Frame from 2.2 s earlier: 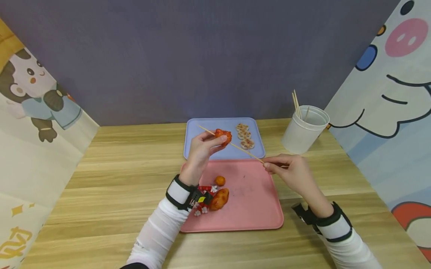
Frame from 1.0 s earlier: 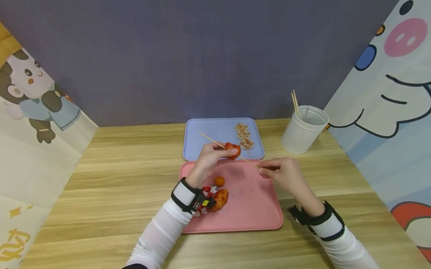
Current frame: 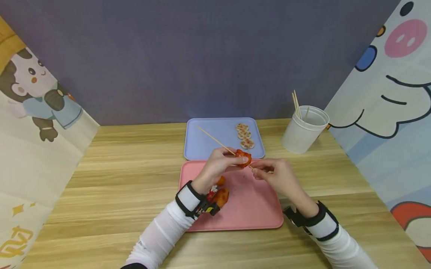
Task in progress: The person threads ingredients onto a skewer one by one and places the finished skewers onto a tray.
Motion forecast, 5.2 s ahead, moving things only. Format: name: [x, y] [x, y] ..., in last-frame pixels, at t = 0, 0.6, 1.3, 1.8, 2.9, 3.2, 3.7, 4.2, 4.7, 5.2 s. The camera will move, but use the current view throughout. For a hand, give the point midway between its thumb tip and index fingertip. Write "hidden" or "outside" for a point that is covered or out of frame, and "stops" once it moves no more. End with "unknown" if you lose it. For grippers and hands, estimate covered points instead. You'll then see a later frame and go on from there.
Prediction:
bamboo skewer: [228, 149] [250, 149] [259, 149] [259, 149] [242, 140] [240, 146] [237, 148] stops
red-orange meat chunk: [243, 158] [266, 158] [276, 161] [276, 160] [265, 154] [263, 158] stops
orange chicken wing: [222, 197] [222, 197] [227, 197] [228, 196] [195, 120] [192, 118] [193, 118] [196, 119] [198, 120] [211, 126]
left hand: [248, 158] [228, 186] [224, 200] [224, 198] [193, 117] [189, 115] [189, 115] [193, 116] [196, 116] [211, 124]
right hand: [254, 170] [277, 170] [287, 172] [287, 172] [276, 166] [276, 170] [274, 173] stops

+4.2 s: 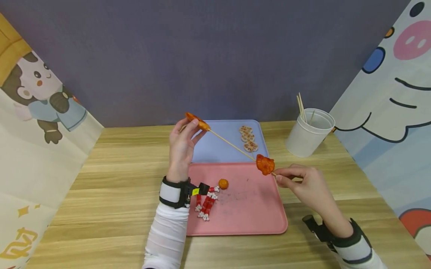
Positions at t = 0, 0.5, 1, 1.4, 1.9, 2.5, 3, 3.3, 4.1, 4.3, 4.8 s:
bamboo skewer: [240, 151] [239, 150] [240, 149] [243, 148] [246, 149] [246, 146] [246, 145] [247, 145] [269, 150] [272, 150] [274, 149]
red-orange meat chunk: [265, 164] [265, 164] [264, 163] [265, 163] [264, 162] [265, 161] [265, 161] [265, 161] [284, 165] [287, 165] [290, 164]
orange chicken wing: [199, 123] [201, 123] [215, 129] [225, 133] [235, 138] [244, 142] [247, 144] [247, 144] [267, 149] [270, 149] [273, 148]
left hand: [196, 119] [199, 119] [215, 127] [227, 131] [236, 136] [243, 141] [247, 142] [247, 143] [230, 177] [229, 188] [228, 189]
right hand: [278, 177] [278, 177] [277, 176] [276, 176] [275, 176] [275, 177] [275, 176] [275, 176] [295, 178] [297, 177] [301, 176]

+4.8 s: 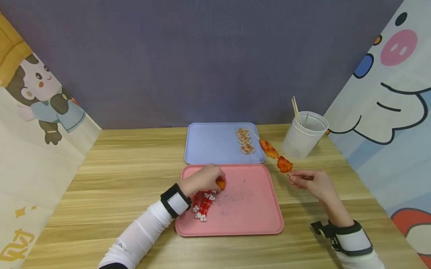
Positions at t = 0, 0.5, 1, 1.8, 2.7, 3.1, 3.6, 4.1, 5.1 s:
bamboo skewer: [269, 150] [266, 150] [259, 149] [236, 141] [228, 145] stops
red-orange meat chunk: [285, 164] [281, 164] [275, 161] [255, 154] [252, 159] stops
orange chicken wing: [269, 149] [265, 149] [259, 147] [236, 141] [230, 145] stops
small orange ball: [221, 184] [220, 182] [219, 154] [191, 124] [189, 120] [190, 119] stops
left hand: [225, 189] [225, 187] [222, 156] [193, 120] [186, 115] [188, 114] [188, 117] stops
right hand: [295, 176] [290, 175] [285, 173] [265, 165] [262, 171] stops

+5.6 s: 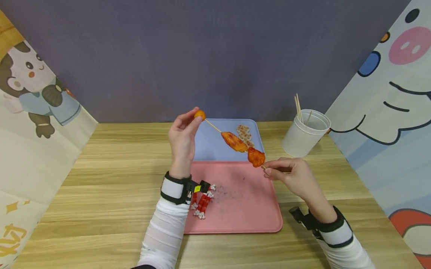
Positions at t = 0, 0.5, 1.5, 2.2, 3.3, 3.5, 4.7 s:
red-orange meat chunk: [256, 157] [255, 158] [251, 162] [249, 163] [235, 145] [234, 145] [233, 151]
orange chicken wing: [234, 142] [234, 143] [230, 145] [232, 145] [232, 133] [231, 133] [229, 139]
small orange ball: [200, 116] [201, 117] [211, 126] [219, 129] [229, 123] [228, 123] [227, 129]
left hand: [196, 113] [198, 114] [208, 124] [216, 127] [144, 144] [134, 146] [122, 144]
right hand: [266, 170] [265, 171] [260, 177] [257, 179] [239, 155] [238, 155] [236, 161]

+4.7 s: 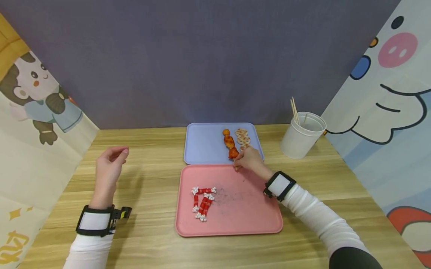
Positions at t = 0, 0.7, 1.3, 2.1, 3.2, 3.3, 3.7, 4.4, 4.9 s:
bamboo skewer: [305, 120] [305, 120] [305, 120] [305, 120] [304, 115] [305, 114] [307, 119] [322, 121] [282, 127]
left hand: [125, 149] [128, 149] [149, 142] [182, 135] [183, 134] [184, 134] [185, 134] [198, 131] [221, 131]
right hand: [236, 164] [238, 161] [293, 127] [310, 113] [309, 112] [310, 111] [318, 108] [341, 110] [303, 113]

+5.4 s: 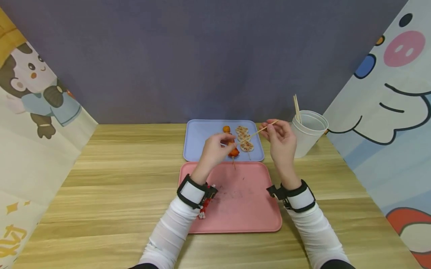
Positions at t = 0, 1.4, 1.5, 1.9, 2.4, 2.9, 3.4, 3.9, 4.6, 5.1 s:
bamboo skewer: [256, 133] [221, 127] [221, 127] [223, 132] [226, 135] [240, 142] [245, 142] [245, 142] [231, 145] [230, 145]
red and white crab stick: [206, 188] [206, 188] [206, 188] [206, 188] [206, 188] [206, 188] [206, 186] [205, 186] [200, 144] [196, 127]
left hand: [239, 141] [235, 137] [235, 136] [232, 134] [227, 141] [204, 174] [201, 188] [201, 188] [194, 151] [191, 133]
right hand: [271, 123] [257, 145] [256, 150] [255, 158] [259, 158] [271, 161] [278, 160] [278, 160] [268, 162] [267, 163]

